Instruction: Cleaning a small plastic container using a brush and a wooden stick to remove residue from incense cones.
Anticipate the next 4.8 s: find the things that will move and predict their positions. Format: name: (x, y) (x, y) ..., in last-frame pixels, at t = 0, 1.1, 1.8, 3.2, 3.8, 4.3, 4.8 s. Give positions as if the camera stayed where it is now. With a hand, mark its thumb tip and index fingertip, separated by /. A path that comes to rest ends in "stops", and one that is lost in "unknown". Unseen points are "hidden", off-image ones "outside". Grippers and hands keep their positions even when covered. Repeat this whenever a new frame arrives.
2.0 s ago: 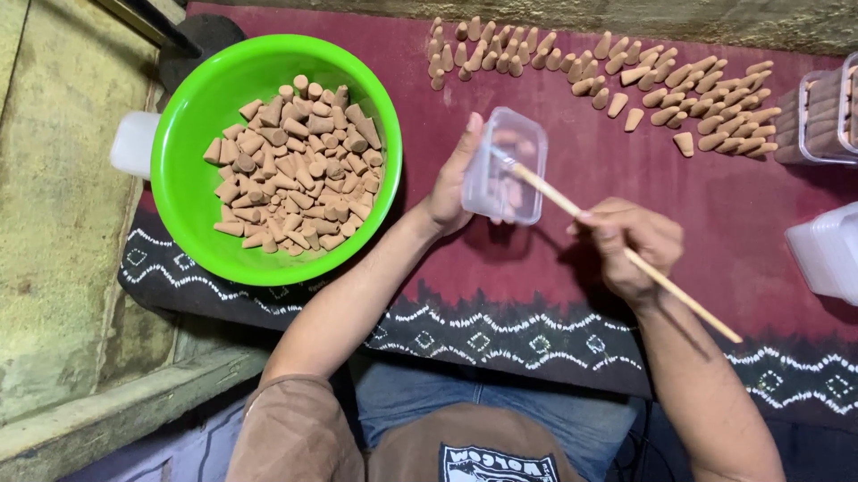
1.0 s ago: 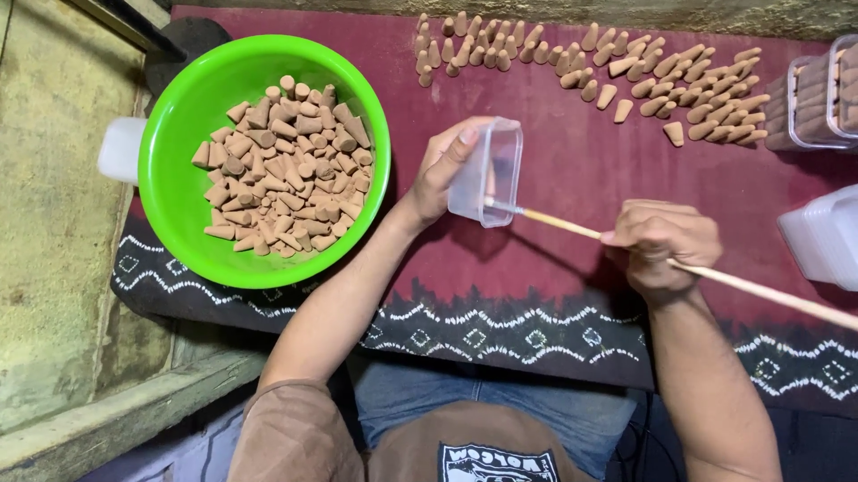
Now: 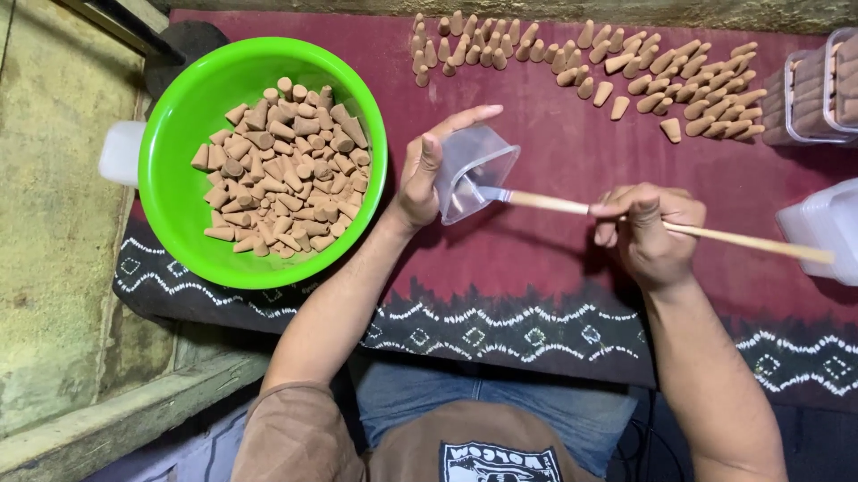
small clear plastic container: (475, 173) (467, 174) (471, 169) (468, 194) (463, 195) (463, 195) (472, 167)
long wooden-handled paintbrush: (641, 221) (631, 232) (604, 259) (607, 259) (599, 279) (596, 270) (567, 251)
left hand: (424, 136)/(493, 116) (422, 141)/(502, 132) (439, 145)/(488, 128) (447, 127)/(512, 156) (442, 134)/(504, 157) (437, 126)/(509, 157) (431, 108)/(492, 114)
right hand: (645, 197)/(596, 219) (616, 203)/(583, 221) (558, 222)/(553, 244) (582, 237)/(564, 251) (546, 251)/(538, 269) (588, 259)/(553, 269) (536, 247)/(536, 223)

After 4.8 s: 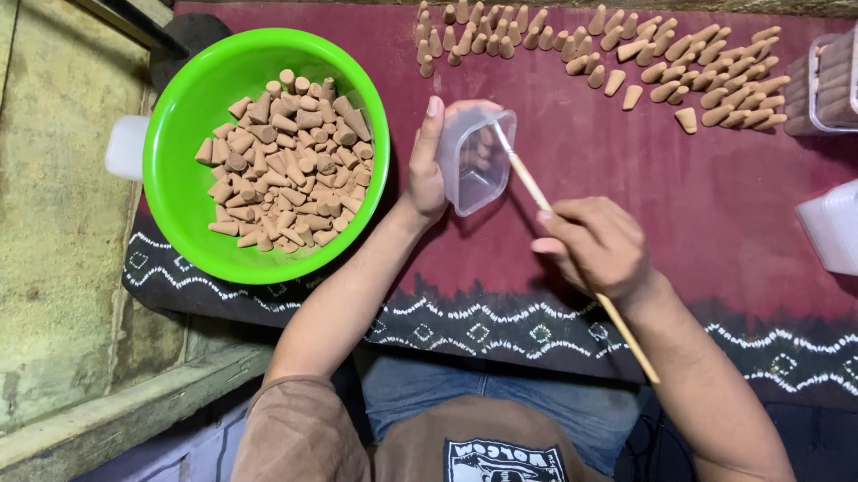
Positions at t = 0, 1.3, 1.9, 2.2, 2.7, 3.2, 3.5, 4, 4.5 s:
small clear plastic container: (476, 161) (472, 148) (497, 164) (495, 162) (492, 161) (485, 138) (494, 145) (488, 164) (473, 150)
long wooden-handled paintbrush: (572, 248) (631, 255) (679, 247) (690, 233) (693, 231) (684, 234) (671, 239) (694, 238) (633, 265)
left hand: (433, 101)/(496, 106) (453, 115)/(477, 95) (509, 214)/(501, 124) (512, 214)/(497, 124) (509, 213)/(494, 123) (503, 173)/(480, 90) (506, 146)/(481, 83) (508, 160)/(488, 117) (505, 154)/(474, 104)
right hand: (540, 244)/(541, 218) (580, 210)/(591, 235) (664, 226)/(628, 218) (680, 200)/(633, 208) (667, 184)/(630, 200) (664, 204)/(630, 211) (650, 208)/(621, 212) (669, 191)/(636, 201) (565, 228)/(575, 242)

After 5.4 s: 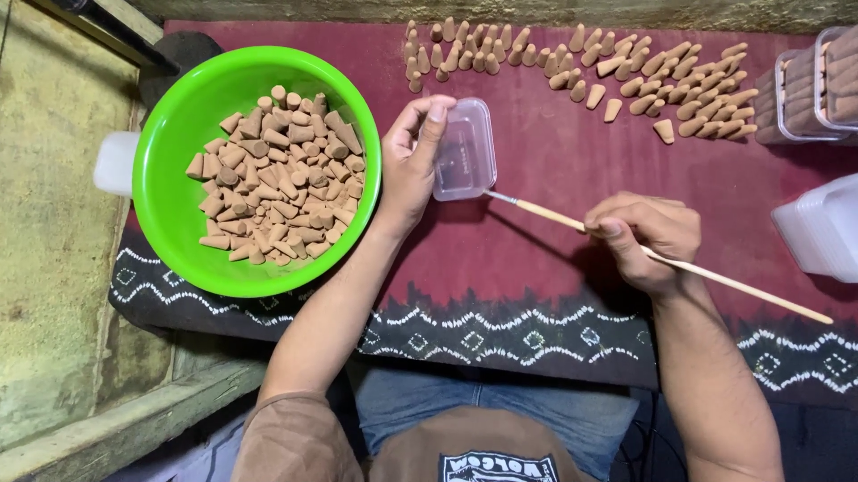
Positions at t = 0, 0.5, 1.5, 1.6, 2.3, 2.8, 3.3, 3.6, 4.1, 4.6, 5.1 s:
small clear plastic container: (463, 149) (464, 140) (481, 159) (473, 155) stops
long wooden-handled paintbrush: (649, 252) (645, 253) (646, 239) (651, 254) (642, 268) (606, 249) (634, 261) (632, 256) (612, 241) (620, 265) (618, 253)
left hand: (443, 106)/(457, 101) (444, 117)/(440, 97) (457, 129)/(463, 103) (454, 127)/(458, 103) (449, 120)/(461, 108) (452, 123)/(466, 110) (447, 118)/(461, 108) (444, 116)/(458, 108) (446, 118)/(460, 108) (454, 123)/(460, 109) (462, 124)/(462, 109)
right hand: (602, 215)/(597, 237) (598, 207)/(592, 228) (635, 221)/(608, 213) (618, 220)/(596, 220) (586, 231)/(576, 239) (574, 232)/(569, 222) (584, 222)/(577, 232) (586, 221)/(579, 227) (573, 229)/(573, 218) (568, 242)/(569, 246) (578, 225)/(592, 235)

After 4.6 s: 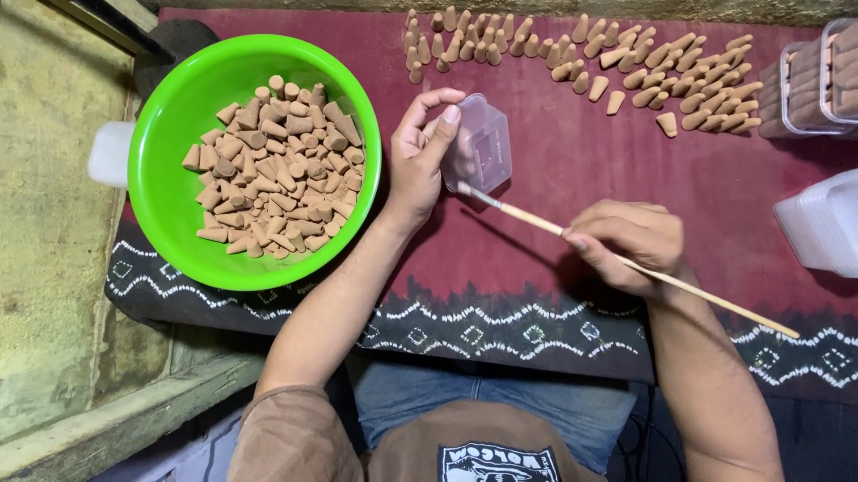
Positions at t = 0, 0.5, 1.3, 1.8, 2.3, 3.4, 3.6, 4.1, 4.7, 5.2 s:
small clear plastic container: (477, 146) (477, 147) (479, 147) (481, 148) (473, 149) (473, 152) (482, 163) (481, 163) (485, 155) (496, 157)
long wooden-handled paintbrush: (622, 260) (621, 247) (619, 256) (618, 259) (620, 261) (642, 218) (642, 230) (621, 256) (647, 238) (607, 262)
left hand: (455, 114)/(461, 100) (463, 115)/(464, 100) (463, 118)/(464, 99) (465, 119)/(462, 97) (469, 120)/(473, 96) (451, 122)/(494, 96) (460, 132)/(505, 100) (466, 131)/(484, 89) (459, 124)/(487, 89) (483, 129)/(498, 112)
right hand: (570, 237)/(570, 241) (580, 219)/(594, 229) (572, 223)/(589, 237) (572, 224)/(589, 238) (570, 228)/(581, 242) (575, 200)/(603, 193) (574, 197)/(586, 200) (542, 241)/(540, 232) (570, 217)/(567, 208) (574, 230)/(569, 208)

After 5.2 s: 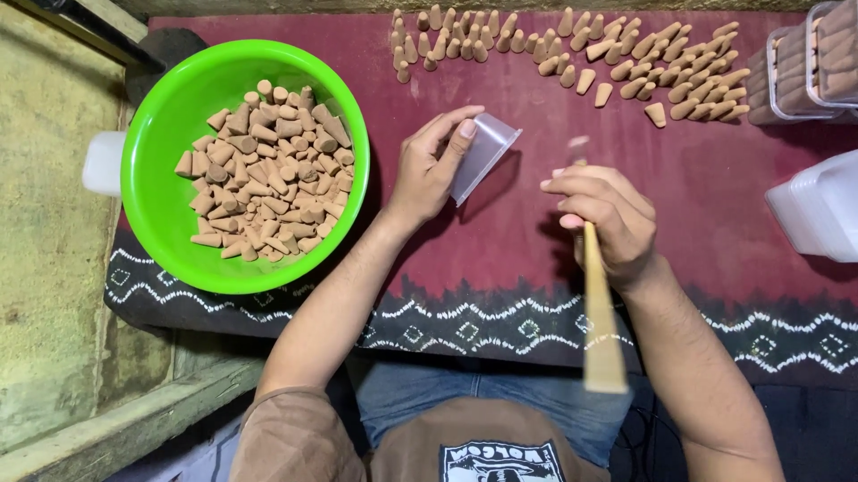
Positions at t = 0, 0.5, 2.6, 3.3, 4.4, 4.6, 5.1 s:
small clear plastic container: (483, 154) (496, 136) (505, 135) (489, 128) (486, 138) (487, 140) (506, 194)
long wooden-handled paintbrush: (591, 254) (532, 207) (498, 176) (479, 160) (573, 209) (607, 187) (647, 126)
left hand: (467, 126)/(482, 108) (518, 248)/(523, 176) (490, 166)/(492, 118) (494, 164)/(483, 95) (456, 121)/(472, 102) (457, 118)/(478, 105) (493, 156)/(500, 149)
right hand: (557, 223)/(553, 202) (535, 185)/(531, 173) (764, 312)/(643, 283) (495, 174)/(510, 163) (521, 197)/(533, 193) (538, 175)/(556, 180) (645, 110)/(616, 103)

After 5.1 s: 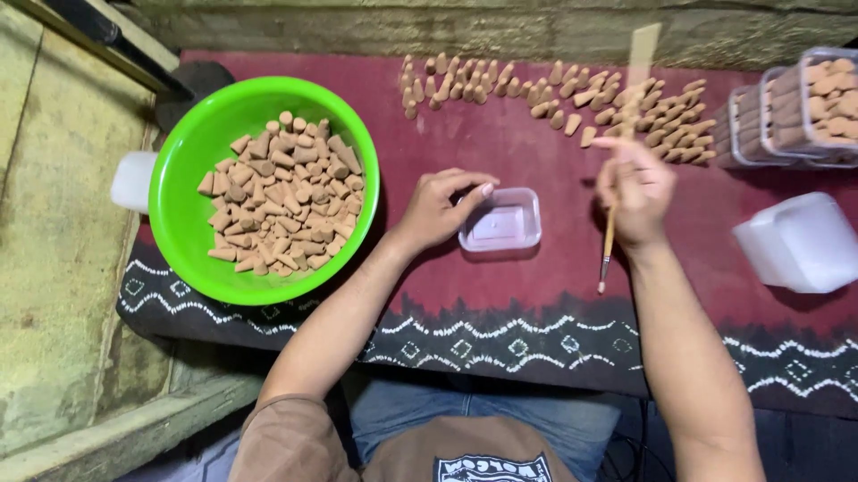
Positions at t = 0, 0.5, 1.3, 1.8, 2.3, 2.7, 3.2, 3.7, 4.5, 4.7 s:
small clear plastic container: (500, 221) (500, 222) (500, 222) (500, 222) (500, 222) (500, 222) (500, 222) (503, 207) (509, 201) (509, 201)
long wooden-handled paintbrush: (623, 167) (573, 194) (587, 193) (586, 187) stops
handful of brown incense cones: (416, 96) (416, 96) (416, 96) (420, 95) (418, 107) (459, 150) hidden hidden (513, 205) (511, 204)
left hand: (489, 187)/(496, 181) (484, 160)/(493, 149) (441, 93)/(425, 63) (440, 98)/(440, 83) (430, 110)/(429, 85) (476, 157)/(477, 145) (508, 219)/(523, 206) (498, 218)/(514, 202) (495, 213)/(503, 194) (483, 210)/(486, 194)
right hand: (621, 154)/(597, 146) (556, 181)/(546, 157) (574, 196)/(560, 170) (571, 193)/(559, 166) stops

